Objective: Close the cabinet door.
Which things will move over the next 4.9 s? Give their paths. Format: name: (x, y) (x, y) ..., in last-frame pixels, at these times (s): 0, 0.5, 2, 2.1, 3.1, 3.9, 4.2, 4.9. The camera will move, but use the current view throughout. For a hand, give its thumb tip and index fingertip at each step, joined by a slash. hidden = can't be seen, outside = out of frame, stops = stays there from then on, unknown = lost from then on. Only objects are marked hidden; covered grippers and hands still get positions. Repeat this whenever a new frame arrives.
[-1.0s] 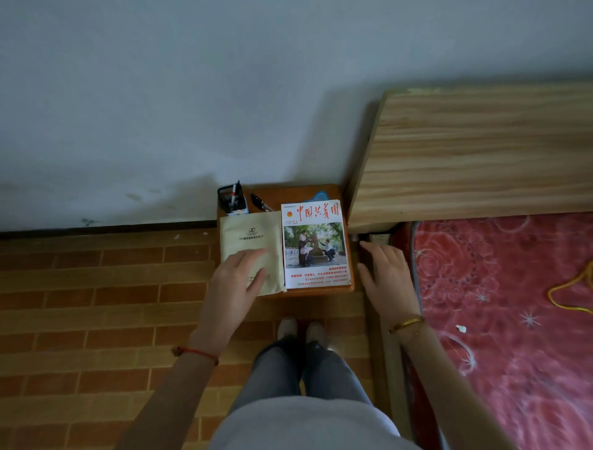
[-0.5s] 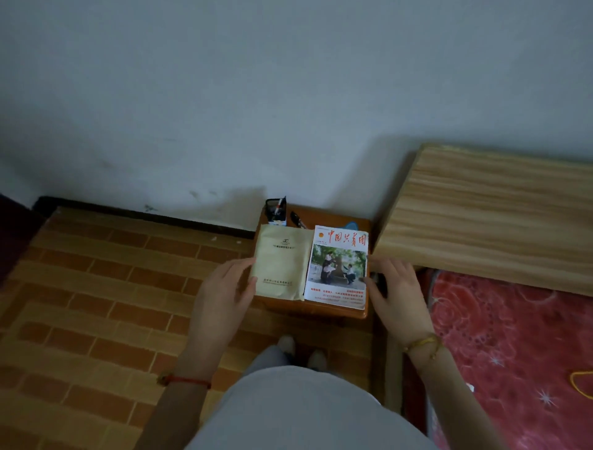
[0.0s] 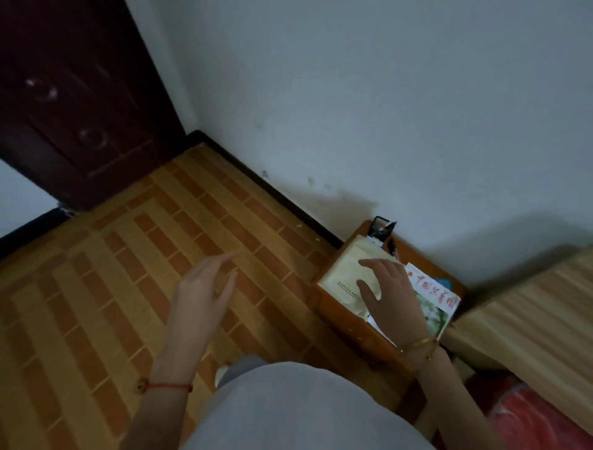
left hand: (237, 277)/(235, 256) outside outside outside outside unknown
right hand: (360, 282)/(359, 263) (132, 273)/(129, 257) outside outside outside outside outside outside

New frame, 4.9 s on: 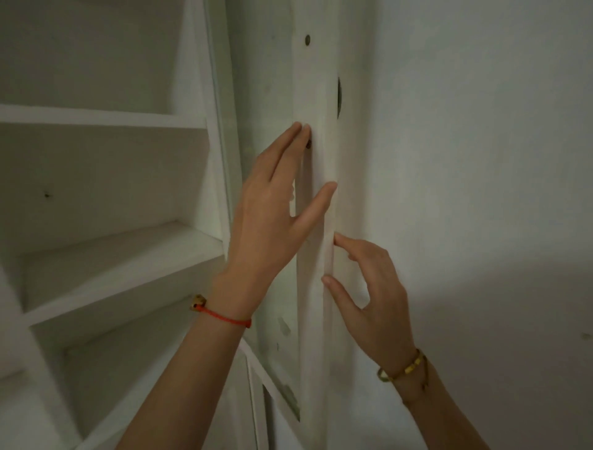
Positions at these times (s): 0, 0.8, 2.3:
white glass-paneled cabinet door: (273, 153) (128, 156) (113, 169)
left hand: (328, 178)/(299, 128) (27, 210)/outside outside
right hand: (326, 273)/(338, 238) (66, 318)/(76, 252) (5, 281)/(2, 226)

